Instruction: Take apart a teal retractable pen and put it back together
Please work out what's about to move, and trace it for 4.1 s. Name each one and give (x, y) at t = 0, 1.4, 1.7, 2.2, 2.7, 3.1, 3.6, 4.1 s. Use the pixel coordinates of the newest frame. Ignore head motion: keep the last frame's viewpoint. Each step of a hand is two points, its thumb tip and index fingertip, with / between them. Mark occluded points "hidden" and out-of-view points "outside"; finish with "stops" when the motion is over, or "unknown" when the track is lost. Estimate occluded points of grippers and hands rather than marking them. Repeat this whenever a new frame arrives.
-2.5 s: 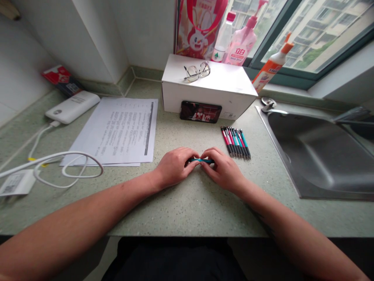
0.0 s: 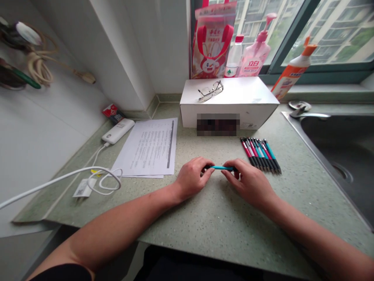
teal retractable pen: (219, 168) (219, 158) (223, 160) (227, 159) (226, 157) (230, 158) (245, 155) (251, 154)
left hand: (213, 170)/(214, 168) (209, 162)/(211, 160) (215, 169)/(218, 165) (218, 182)/(227, 173) (219, 178)/(224, 175) (221, 178)/(228, 174) (245, 180)/(249, 172) (214, 199)/(223, 185)
right hand: (223, 172)/(224, 169) (232, 160)/(231, 157) (234, 159)/(229, 152) (233, 159)/(225, 149) (231, 161)/(222, 147) (238, 159)/(229, 146) (261, 176)/(260, 156) (283, 219)/(284, 197)

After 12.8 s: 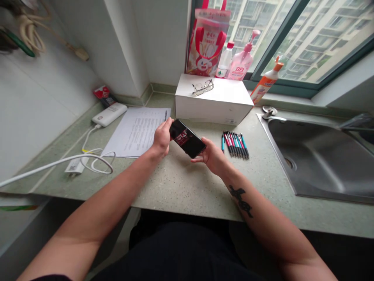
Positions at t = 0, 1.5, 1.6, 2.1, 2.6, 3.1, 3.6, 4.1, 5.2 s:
black smartphone: (187, 139) (183, 143) (182, 144) (186, 145) (186, 146) (187, 146) (189, 139) (198, 141) (203, 149)
left hand: (171, 116)/(175, 120) (171, 120)/(178, 116) (172, 120)/(178, 120) (177, 124)/(180, 124) (176, 127)/(177, 126) (179, 126)/(180, 126) (173, 128)/(176, 124) (181, 126)/(186, 133) (193, 139)/(209, 149)
right hand: (201, 137)/(192, 141) (188, 161)/(183, 143) (189, 158)/(183, 144) (191, 150)/(185, 145) (194, 145)/(189, 143) (195, 143)/(190, 142) (211, 133)/(203, 134) (223, 129)/(210, 130) (218, 130)/(203, 133)

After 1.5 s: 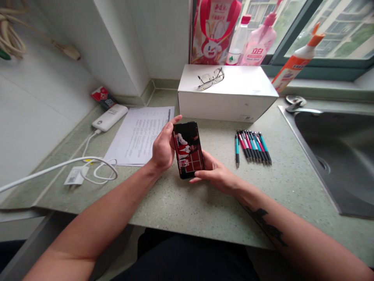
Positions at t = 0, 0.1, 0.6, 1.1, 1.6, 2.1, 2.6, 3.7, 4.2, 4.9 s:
black smartphone: (188, 150) (188, 152) (192, 152) (193, 153) (193, 153) (196, 143) (207, 145) (213, 156) (214, 156) (217, 157)
left hand: (172, 123)/(181, 116) (173, 123)/(182, 122) (180, 127)/(184, 126) (180, 130)/(181, 128) (183, 129)/(184, 128) (176, 131)/(180, 126) (185, 129)/(192, 136) (201, 145)/(221, 156) (203, 147)/(220, 157) (207, 152)/(221, 159)
right hand: (195, 175)/(189, 150) (196, 170)/(189, 151) (199, 160)/(191, 151) (202, 152)/(196, 148) (203, 150)/(197, 147) (224, 136)/(212, 137) (239, 131)/(222, 132) (232, 134)/(213, 136) (230, 136)/(219, 140) (224, 139)/(222, 141)

